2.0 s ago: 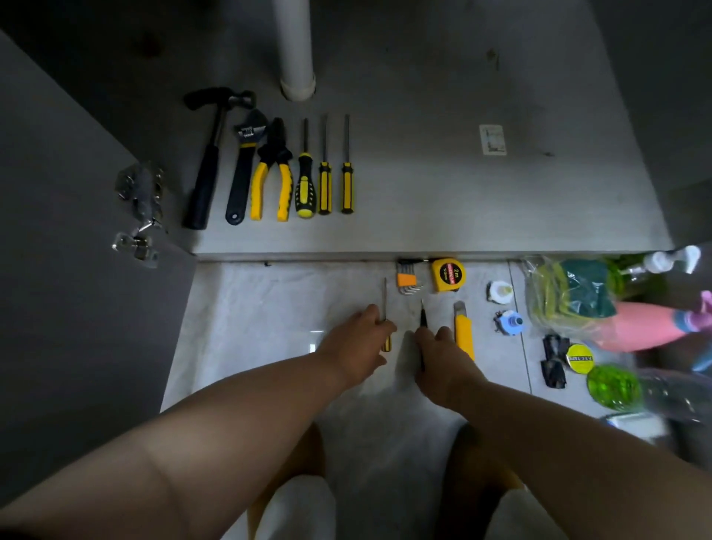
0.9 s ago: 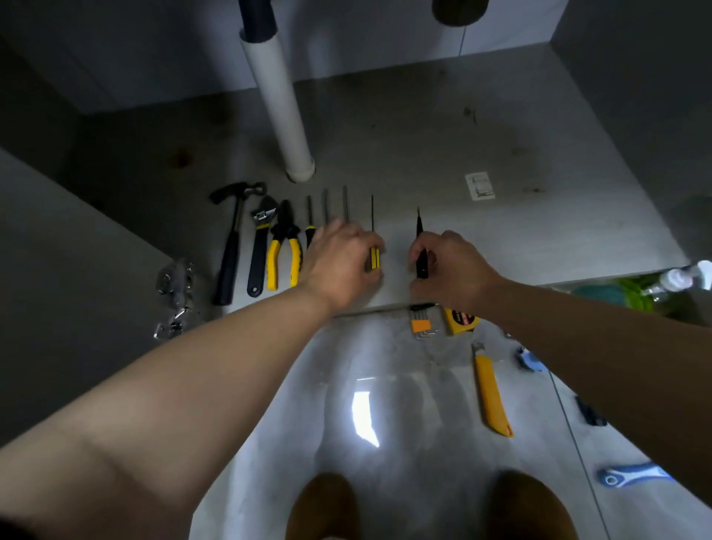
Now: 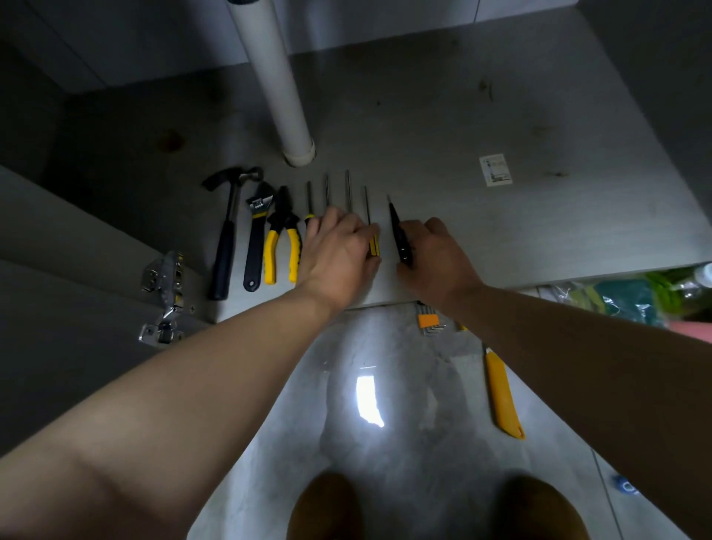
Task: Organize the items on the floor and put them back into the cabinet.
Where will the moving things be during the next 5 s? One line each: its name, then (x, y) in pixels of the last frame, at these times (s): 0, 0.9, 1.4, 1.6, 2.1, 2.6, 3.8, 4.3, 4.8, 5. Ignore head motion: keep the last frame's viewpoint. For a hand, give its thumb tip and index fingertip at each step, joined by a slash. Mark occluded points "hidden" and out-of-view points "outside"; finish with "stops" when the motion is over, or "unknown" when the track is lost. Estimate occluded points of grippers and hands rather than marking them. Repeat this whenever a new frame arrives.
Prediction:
small yellow-handled screwdriver: (370, 232) (367, 229) (365, 213) (371, 221) stops
black voltage tester pen: (399, 234) (385, 228) stops
hex key set in orange holder: (428, 320) (428, 320) (428, 320) (429, 320) (430, 319) hidden (359, 237) (377, 224) (418, 167) (407, 162)
yellow utility knife: (502, 393) (502, 393) (502, 393) (502, 393) (499, 377) (471, 388) (409, 222) stops
left hand: (379, 255)/(375, 229) (375, 251)/(371, 230) (382, 261)/(381, 240) (426, 310)/(427, 299) (420, 355)/(441, 313) (406, 371)/(421, 344) (358, 243)/(360, 231) (367, 229)/(374, 216) (341, 216)/(351, 208) (343, 225)/(357, 216)
right hand: (407, 263)/(399, 230) (386, 248)/(384, 221) (415, 271)/(407, 245) (453, 299)/(460, 307) (492, 392)/(510, 387) (468, 419)/(476, 401) (404, 227)/(421, 220) (398, 205)/(397, 212) (433, 169)/(429, 176) (421, 166)/(420, 165)

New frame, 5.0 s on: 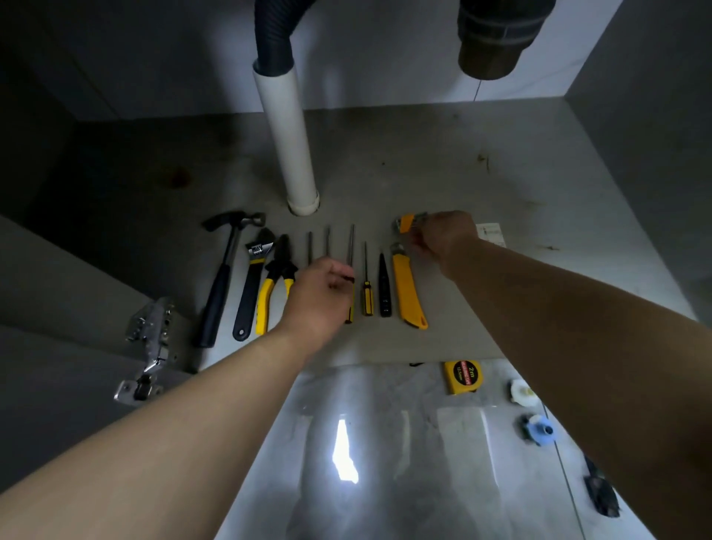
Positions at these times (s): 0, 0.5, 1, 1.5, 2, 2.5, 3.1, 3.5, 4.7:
yellow tape measure: (464, 375) (464, 375) (463, 375) (448, 411) (455, 302) (449, 227) stops
blue plastic valve cartridge: (540, 430) (540, 430) (540, 430) (540, 430) (540, 430) (540, 430) (540, 430) (535, 433) (432, 432)
left hand: (342, 282)/(357, 274) (387, 287)/(403, 280) (411, 334)/(425, 340) (388, 343)/(401, 347) (384, 315)/(397, 318) (367, 297)/(381, 299) (442, 321)/(452, 327) (482, 408)/(495, 416) (433, 469)/(445, 436)
right hand: (421, 228)/(420, 228) (437, 257)/(425, 262) (485, 431)/(451, 374) (453, 430)/(440, 381) (448, 315)/(449, 288) (462, 241)/(450, 214) (537, 342)/(534, 345) (550, 447)/(534, 423) (527, 408)/(519, 390)

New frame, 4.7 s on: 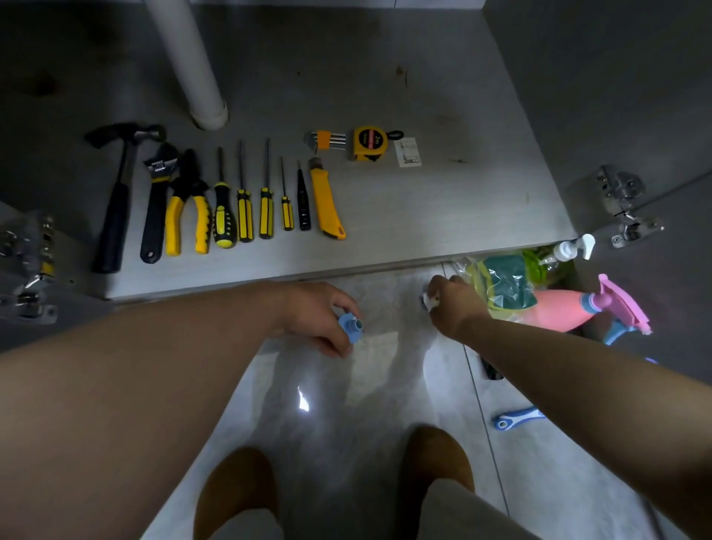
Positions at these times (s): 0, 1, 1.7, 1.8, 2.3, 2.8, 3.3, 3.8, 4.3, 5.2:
blue plastic valve cartridge: (350, 326) (301, 197) (348, 207) (356, 212) (362, 209) stops
white plastic valve cartridge: (429, 299) (358, 175) stops
blue and white scrub brush: (531, 414) (531, 414) (531, 414) (531, 414) (531, 414) (531, 414) (553, 424) (527, 422) (448, 401) (401, 353)
black bundled strap: (492, 370) (492, 370) (492, 370) (492, 370) (492, 370) (492, 370) (492, 370) (492, 370) (492, 370) (464, 362)
left hand: (350, 354)/(363, 329) (308, 207)/(314, 194) (348, 218)/(346, 207) (351, 222)/(352, 209) (310, 219)/(325, 221) (380, 243)/(394, 245) (511, 376)/(518, 375) (462, 392)/(476, 397) (479, 378)/(462, 383) (427, 336)/(425, 330)
right hand: (437, 305)/(432, 292) (371, 167)/(360, 162) (358, 211)/(357, 199) (362, 212)/(364, 203) (369, 204)/(371, 203) (448, 270)/(435, 272) (533, 447)/(533, 416) (484, 419)/(493, 420) (430, 449)/(432, 441) (456, 374)/(455, 367)

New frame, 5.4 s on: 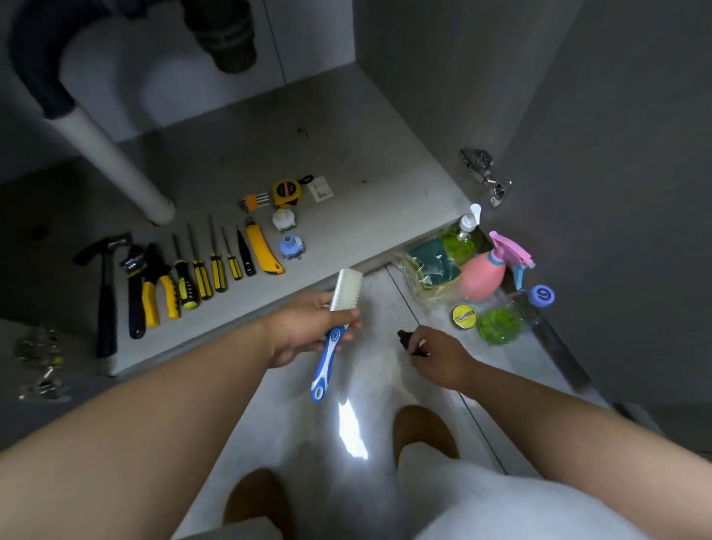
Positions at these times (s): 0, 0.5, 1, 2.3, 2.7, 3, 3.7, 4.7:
blue and white scrub brush: (337, 332) (257, 259) (244, 248) (295, 219) stops
black bundled strap: (412, 343) (386, 268) (334, 184) stops
yellow-labelled electrical tape roll: (464, 316) (464, 316) (464, 316) (464, 316) (464, 316) (455, 324) (432, 344) (348, 233)
left hand: (359, 314)/(358, 311) (286, 230)/(288, 244) (271, 227)/(280, 235) (268, 264)/(274, 273) (287, 264)/(294, 270) (325, 282)/(332, 287) (311, 304)/(320, 307) (295, 281)/(301, 286)
right hand: (418, 360)/(413, 355) (395, 277)/(396, 270) (342, 210)/(337, 191) (327, 239)/(337, 233) (360, 255)/(362, 263) (443, 336)/(441, 332) (424, 354)/(427, 330) (351, 248)/(347, 220)

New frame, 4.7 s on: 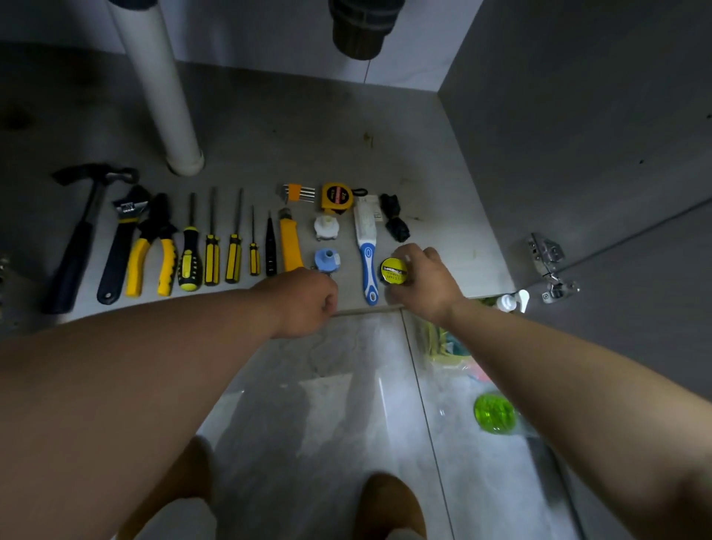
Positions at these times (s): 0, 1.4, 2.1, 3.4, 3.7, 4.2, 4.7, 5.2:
clear bottle with blue cap: (506, 415) (506, 415) (534, 429) (497, 215) (499, 191) stops
pink spray bottle: (479, 371) (479, 371) (479, 371) (479, 371) (479, 371) (479, 371) (503, 366) (482, 339)
left hand: (328, 308)/(331, 315) (416, 326)/(413, 332) (430, 348)/(427, 350) (426, 244)/(423, 222) (388, 226)/(396, 217) (426, 249)/(428, 235) (502, 288)/(501, 275) (483, 321)/(481, 297)
right hand: (390, 288)/(396, 255) (492, 372)/(488, 356) (569, 422)/(551, 377) (488, 207)/(513, 194) (488, 187)/(503, 189) (493, 191)/(533, 183) (550, 363)/(550, 346) (550, 308)/(539, 297)

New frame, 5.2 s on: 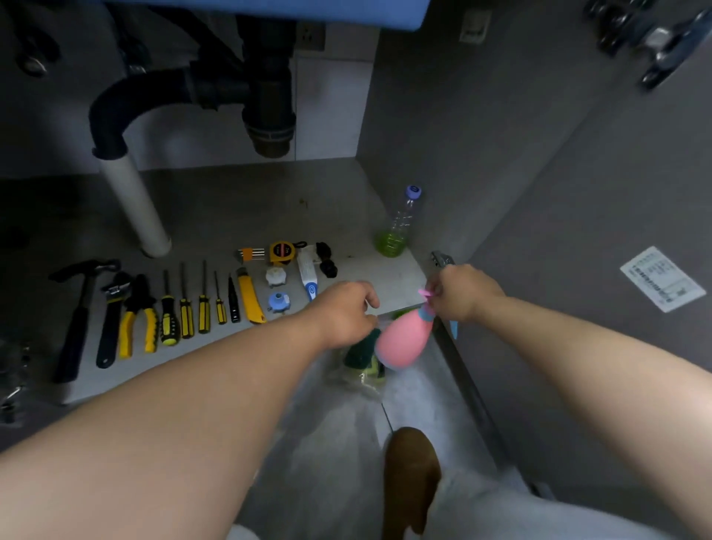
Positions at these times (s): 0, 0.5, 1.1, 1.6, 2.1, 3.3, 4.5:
pink spray bottle: (405, 337) (355, 297) (351, 245) (364, 233) (365, 231) (360, 232) (350, 218)
green soap pump bottle: (417, 321) (417, 321) (417, 321) (416, 318) (412, 330) (409, 268) (407, 243)
left hand: (377, 317)/(376, 302) (364, 305)/(351, 262) (369, 248)/(347, 228) (374, 235)/(360, 214) (358, 275)/(364, 270) (361, 264)/(342, 235) (347, 234)/(332, 213)
right hand: (429, 301)/(425, 295) (369, 232)/(360, 234) (389, 287)/(392, 287) (440, 309)/(434, 297) (432, 305)/(428, 302) (398, 263)/(427, 252) (390, 269)/(380, 244)

